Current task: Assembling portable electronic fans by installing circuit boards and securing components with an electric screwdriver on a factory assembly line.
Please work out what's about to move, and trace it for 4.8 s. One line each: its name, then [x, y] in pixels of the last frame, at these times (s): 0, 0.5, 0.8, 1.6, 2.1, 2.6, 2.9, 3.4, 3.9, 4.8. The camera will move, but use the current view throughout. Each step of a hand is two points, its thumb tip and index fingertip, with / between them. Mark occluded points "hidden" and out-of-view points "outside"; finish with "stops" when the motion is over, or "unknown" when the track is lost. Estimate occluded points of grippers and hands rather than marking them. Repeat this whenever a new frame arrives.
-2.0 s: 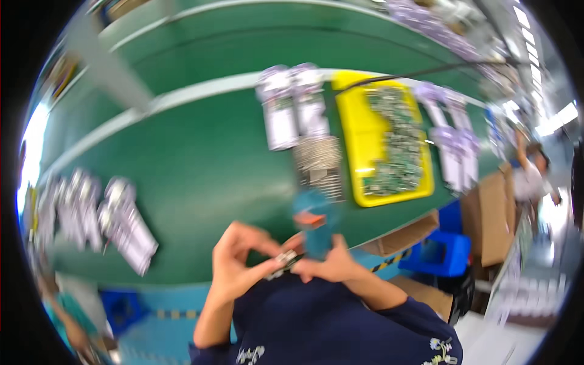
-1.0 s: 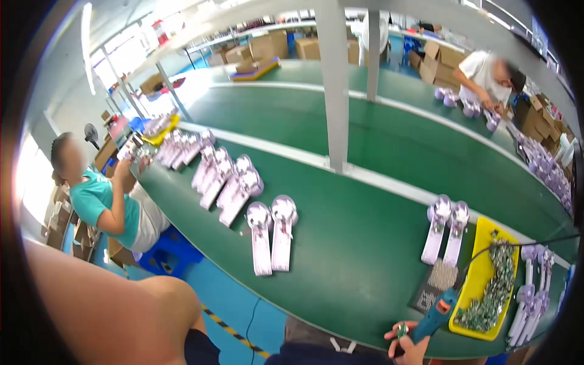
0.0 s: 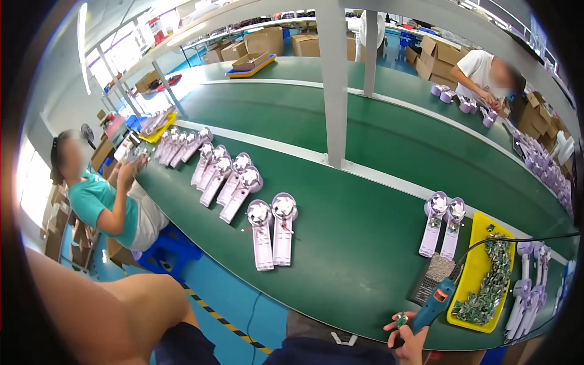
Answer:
teal electric screwdriver: [433, 306] [435, 309] [435, 311] [434, 316] [402, 304] [378, 304] [395, 296] [402, 287] [398, 288] [504, 301]
lilac handheld fan body: [283, 228] [283, 228] [283, 228] [349, 285] [378, 308] [376, 312] [376, 307] [377, 306] [375, 306] [396, 300]
small green circuit board: [401, 320] [404, 324] [404, 324] [399, 331] [387, 318] [381, 314] [378, 312] [376, 313] [372, 317] [395, 304]
left hand: [75, 300]/[44, 248] [64, 264]/[45, 214] [266, 234]/[281, 202] [337, 289]/[351, 283] [365, 307]/[367, 302] [365, 309]/[366, 300] [366, 309]/[370, 302] [362, 314]/[370, 306] [366, 323]/[370, 310] [388, 310]/[392, 298]
right hand: [403, 325]/[404, 314] [405, 329]/[404, 319] [406, 329]/[405, 319] [397, 338]/[402, 324] [388, 327]/[395, 310] [380, 329]/[387, 308] [379, 322]/[389, 306] [380, 313]/[389, 305] [377, 315]/[384, 307] [503, 320]/[479, 283]

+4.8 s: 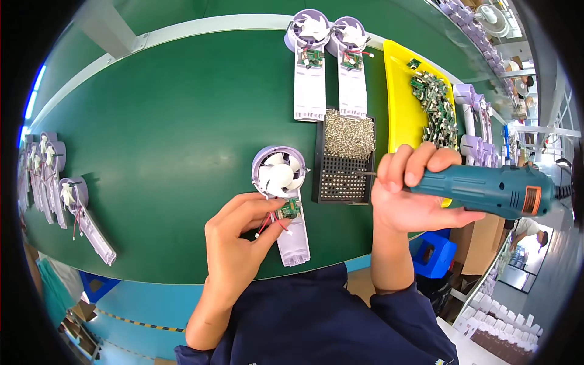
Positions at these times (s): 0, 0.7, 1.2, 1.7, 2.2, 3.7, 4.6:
teal electric screwdriver: [479, 189] [453, 147] [286, 161] [328, 165] stops
lilac handheld fan body: [287, 204] [261, 199] [193, 154] [169, 145] hidden hidden hidden
small green circuit board: [289, 209] [270, 203] [197, 163] [177, 156] hidden hidden hidden
left hand: [283, 221]/[279, 201] [265, 213]/[261, 198] [189, 177]/[186, 158] [175, 167]/[169, 148] [119, 164]/[112, 140] [379, 193]/[371, 177] [388, 261]/[389, 246]
right hand: [484, 223]/[437, 162] [455, 197]/[381, 157] [270, 198]/[284, 158] [311, 283]/[311, 270] [389, 225]/[389, 223] [375, 177]/[375, 177] [409, 279]/[413, 277]

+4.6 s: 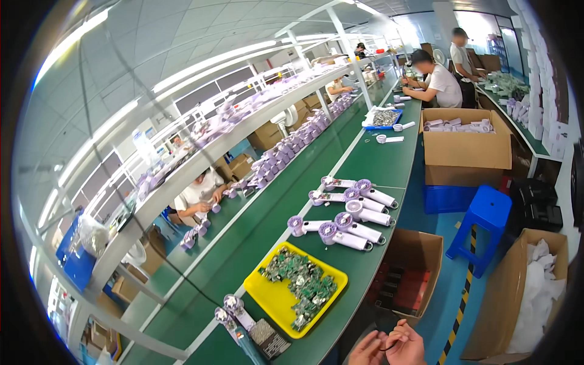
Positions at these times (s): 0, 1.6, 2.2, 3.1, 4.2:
black cord with plug: hidden [246, 195] [238, 199] [229, 200] [167, 255]
black power cord with socket: [394, 343] [255, 238] [241, 222] [236, 226] hidden
left hand: [375, 339]/[375, 329] [206, 194]/[223, 186] [202, 206]/[215, 194] [194, 207]/[205, 191] [189, 347]/[181, 333]
right hand: [408, 325]/[407, 322] [255, 258]/[250, 232] [239, 239]/[235, 211] [240, 216]/[223, 225] [311, 188]/[316, 162]

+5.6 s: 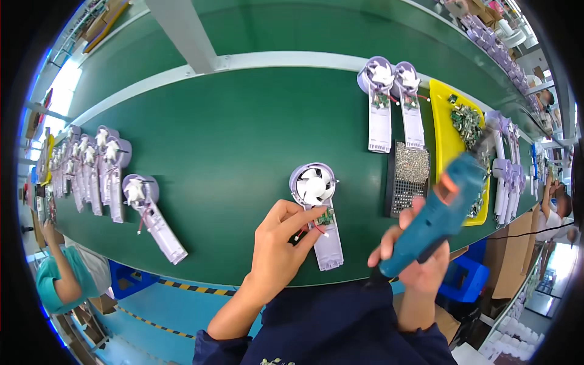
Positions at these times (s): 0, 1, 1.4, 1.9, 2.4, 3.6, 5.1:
teal electric screwdriver: [435, 217] [497, 220] [494, 216] [497, 214] [496, 213] [423, 283] [450, 195]
lilac handheld fan body: [321, 214] [328, 223] [329, 222] [331, 221] [333, 222] [348, 217] [331, 105]
small green circuit board: [323, 217] [337, 224] [338, 225] [339, 223] [341, 223] [351, 220] [332, 101]
left hand: [319, 232]/[322, 211] [328, 239]/[329, 220] [328, 240]/[330, 219] [330, 239]/[331, 218] [332, 237]/[334, 217] [343, 233]/[347, 212] [331, 106]/[333, 94]
right hand: [424, 256]/[413, 192] [505, 264]/[472, 202] [503, 255]/[471, 196] [504, 251]/[471, 199] [499, 251]/[462, 195] [405, 269]/[393, 259] [440, 220]/[452, 206]

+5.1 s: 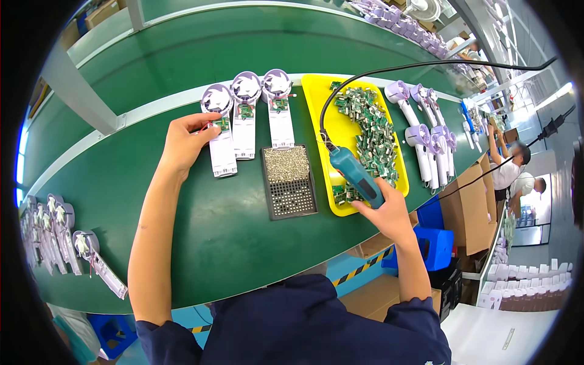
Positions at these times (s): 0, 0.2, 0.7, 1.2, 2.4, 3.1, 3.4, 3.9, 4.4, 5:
teal electric screwdriver: [357, 177] [357, 176] [382, 191] [303, 216] [316, 218] [321, 230] [295, 230] [250, 252] [278, 227] [255, 227]
lilac handheld fan body: [99, 265] [99, 265] [99, 265] [99, 265] [99, 265] [192, 251] [241, 256] [242, 263] [241, 255] [239, 256]
small green circuit board: hidden hidden [337, 230] [275, 263] [289, 255] [282, 268] [267, 257] [254, 257] [241, 257] [242, 262]
left hand: [218, 129]/[220, 117] [223, 130]/[225, 117] [266, 230]/[263, 198] [263, 266]/[261, 255] [110, 273]/[82, 267] [184, 259]/[186, 246] [231, 260]/[229, 246] [230, 258]/[223, 249] [232, 256]/[229, 247] [230, 262]/[228, 256]
right hand: [356, 204]/[367, 187] [356, 203]/[367, 186] [334, 247]/[350, 218] [276, 275]/[280, 245] [289, 270]/[287, 243] [285, 282]/[282, 256] [273, 271]/[269, 245] [256, 274]/[253, 251] [256, 263]/[263, 242] [246, 261]/[252, 251]

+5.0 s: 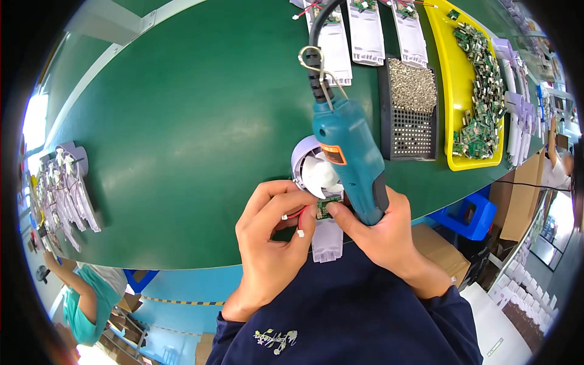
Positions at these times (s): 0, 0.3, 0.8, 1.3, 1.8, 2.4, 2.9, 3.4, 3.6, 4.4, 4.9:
teal electric screwdriver: [350, 160] [340, 158] [542, 191] [533, 154] [533, 149] [519, 253] [498, 275] [519, 221] [533, 198] [493, 107] [499, 133]
lilac handheld fan body: [324, 199] [326, 200] [349, 168] [353, 160] [354, 160] [359, 160] [361, 160] [301, 161] [256, 106] [271, 22] [273, 23]
small green circuit board: [327, 208] [326, 211] [353, 171] [356, 164] [356, 164] [362, 164] [365, 163] [302, 163] [256, 106] [273, 17] [274, 17]
left hand: [310, 207]/[310, 199] [320, 219]/[322, 198] [345, 186]/[345, 165] [349, 179]/[347, 157] [350, 177]/[349, 157] [355, 176]/[356, 154] [355, 177]/[359, 153] [298, 176]/[296, 151] [252, 121]/[249, 96] [273, 24]/[270, 10] [263, 39]/[254, 6]
right hand: [333, 206]/[341, 192] [335, 204]/[341, 190] [539, 233]/[512, 165] [532, 191]/[496, 123] [529, 187]/[487, 122] [496, 255]/[463, 221] [454, 243]/[435, 224] [519, 244]/[490, 205] [537, 222]/[509, 186] [481, 133]/[486, 132] [455, 164]/[460, 162]

